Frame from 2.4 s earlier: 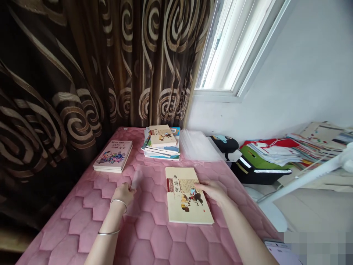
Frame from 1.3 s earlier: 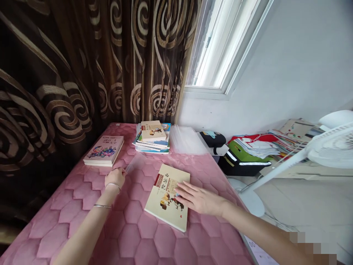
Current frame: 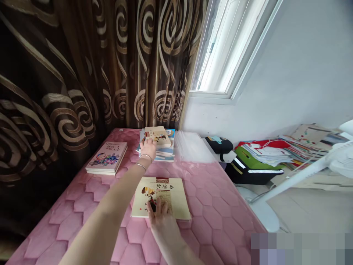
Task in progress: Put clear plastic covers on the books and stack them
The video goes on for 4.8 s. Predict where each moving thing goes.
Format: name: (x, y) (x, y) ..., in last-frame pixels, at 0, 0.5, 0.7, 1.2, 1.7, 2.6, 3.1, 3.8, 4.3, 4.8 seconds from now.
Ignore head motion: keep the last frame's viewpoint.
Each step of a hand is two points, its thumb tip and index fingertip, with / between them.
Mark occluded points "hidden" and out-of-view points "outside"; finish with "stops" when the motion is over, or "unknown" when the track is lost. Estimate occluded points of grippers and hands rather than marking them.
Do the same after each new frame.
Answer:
left hand: (154, 148)/(156, 145) (131, 215)/(133, 203) (134, 220)/(136, 201) (133, 216)/(138, 204) (134, 212)/(139, 211) (142, 175)/(141, 182) (142, 157)/(140, 156) (140, 166)/(139, 170) (146, 174)/(142, 163) (144, 175)/(139, 162)
right hand: (154, 215)/(148, 202) (189, 218)/(185, 202) (187, 222)/(185, 206) (189, 217)/(183, 209) (177, 219)/(174, 213) (151, 189)/(147, 181) (150, 190)/(148, 180) (151, 192)/(147, 181) stops

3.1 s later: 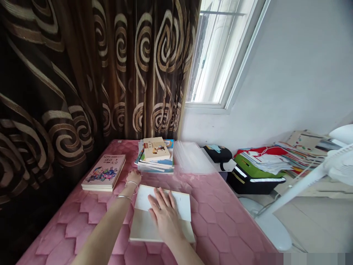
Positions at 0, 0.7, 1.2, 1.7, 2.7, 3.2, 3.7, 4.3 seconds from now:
clear plastic book cover: (159, 181) (159, 181) (160, 173) stops
left hand: (142, 170)/(139, 169) (139, 181)/(139, 185) (145, 190)/(141, 178) (144, 191)/(138, 177) (144, 188)/(142, 180) stops
right hand: (150, 208)/(148, 197) (151, 210)/(147, 198) (152, 209)/(148, 198) (151, 211)/(148, 200) (176, 192)/(179, 182) (179, 190)/(181, 188) (179, 190)/(182, 189) (179, 191)/(182, 192)

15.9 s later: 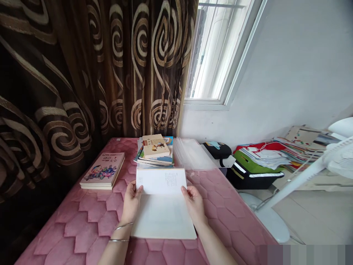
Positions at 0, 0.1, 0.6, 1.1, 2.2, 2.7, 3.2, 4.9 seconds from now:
cream illustrated paperback book: (163, 202) (163, 202) (163, 202) (163, 202) (163, 202) (163, 202) (162, 202) (165, 227)
clear plastic book cover: (161, 169) (160, 169) (160, 169) (161, 169) (161, 170) (161, 171) (160, 171) (160, 188)
left hand: (143, 185)/(141, 181) (143, 185)/(141, 182) (143, 186)/(141, 182) (144, 185)/(141, 184) (144, 186)/(141, 184) (144, 186)/(141, 185) (143, 185)/(140, 184) (170, 244)/(171, 226)
right hand: (182, 187)/(183, 192) (182, 187)/(183, 192) (183, 187)/(184, 193) (182, 187)/(183, 193) (183, 187)/(182, 191) (182, 187)/(182, 190) (182, 187)/(180, 187) (181, 195)/(183, 202)

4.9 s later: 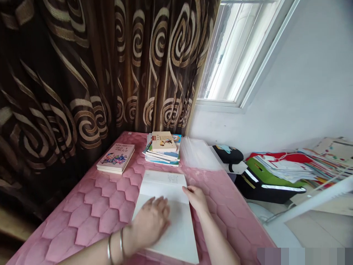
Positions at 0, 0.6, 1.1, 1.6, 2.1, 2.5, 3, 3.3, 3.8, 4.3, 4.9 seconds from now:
cream illustrated paperback book: (165, 210) (164, 210) (163, 210) (163, 210) (163, 209) (164, 209) (164, 209) (164, 208) (164, 207) (164, 206) (164, 203)
left hand: (169, 221)/(170, 209) (164, 197)/(164, 185) (168, 190)/(165, 179) (160, 187)/(165, 177) (154, 179)/(152, 170) (161, 184)/(164, 174) (157, 181)/(156, 171) (155, 180)/(154, 171) (164, 185)/(165, 174) (152, 188)/(152, 179) (153, 194)/(153, 185)
right hand: (183, 187)/(184, 193) (183, 188)/(185, 195) (184, 188)/(185, 183) (159, 177)/(161, 173) (170, 180)/(176, 175) (170, 181)/(178, 175) (169, 180)/(177, 175) (171, 181)/(179, 175) (159, 179)/(163, 174) (171, 183)/(180, 177) (145, 169)/(153, 170)

